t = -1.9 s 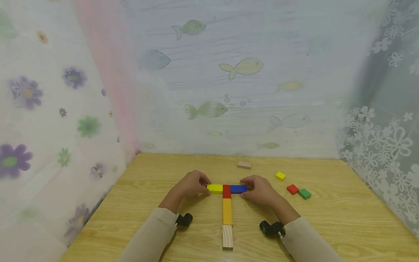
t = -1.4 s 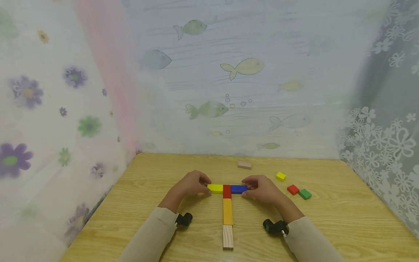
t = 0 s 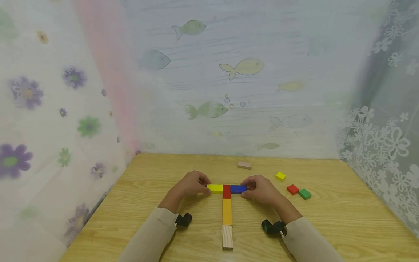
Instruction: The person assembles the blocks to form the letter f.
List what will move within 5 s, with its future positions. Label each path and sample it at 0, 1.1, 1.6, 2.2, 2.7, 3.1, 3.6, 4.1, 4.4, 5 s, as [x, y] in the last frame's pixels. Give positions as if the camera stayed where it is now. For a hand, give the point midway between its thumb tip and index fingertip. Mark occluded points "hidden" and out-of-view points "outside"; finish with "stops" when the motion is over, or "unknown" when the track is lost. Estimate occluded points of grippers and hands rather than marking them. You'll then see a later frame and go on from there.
right hand: [239, 190] [248, 178] [245, 189] [244, 191] [244, 191] [244, 191] [244, 191] [250, 184] [256, 184] [258, 185]

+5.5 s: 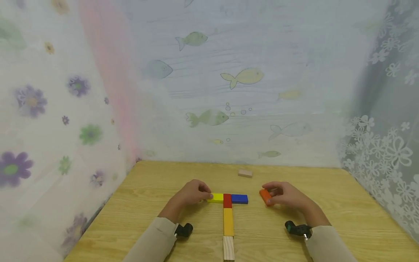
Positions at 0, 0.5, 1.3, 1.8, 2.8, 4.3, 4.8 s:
red-orange rectangular block: [266, 197] [266, 197] [266, 197] [266, 197] [264, 194] [243, 180] [234, 181]
right hand: [262, 194] [265, 197] [266, 197] [265, 197] [263, 192] [242, 180] [234, 181]

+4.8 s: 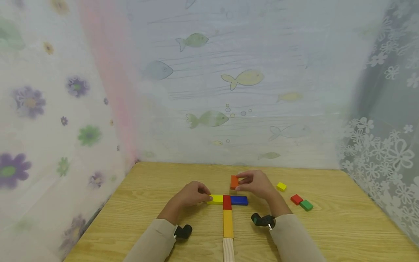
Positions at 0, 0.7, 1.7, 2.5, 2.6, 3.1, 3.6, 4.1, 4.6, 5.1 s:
red-orange rectangular block: [234, 183] [229, 186] [228, 188] stops
right hand: [233, 183] [227, 186] stops

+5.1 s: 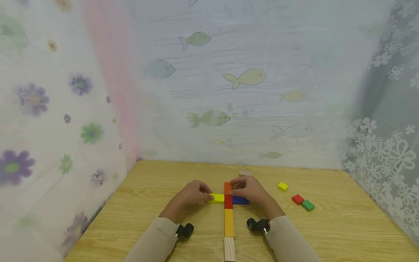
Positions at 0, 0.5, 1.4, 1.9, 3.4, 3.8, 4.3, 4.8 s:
small plain wooden block: [245, 173] [246, 174] [246, 175] [244, 175] [234, 180] stops
right hand: [227, 187] [236, 175] [249, 176] [249, 175] [238, 178] [237, 179] [238, 179] [249, 173]

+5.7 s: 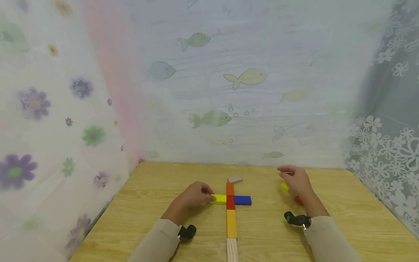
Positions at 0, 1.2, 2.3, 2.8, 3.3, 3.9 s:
short yellow block: [285, 187] [284, 185] [285, 186] [285, 186] [281, 184] [270, 179]
right hand: [277, 170] [283, 183] [284, 188] [285, 188] [280, 186] [270, 182]

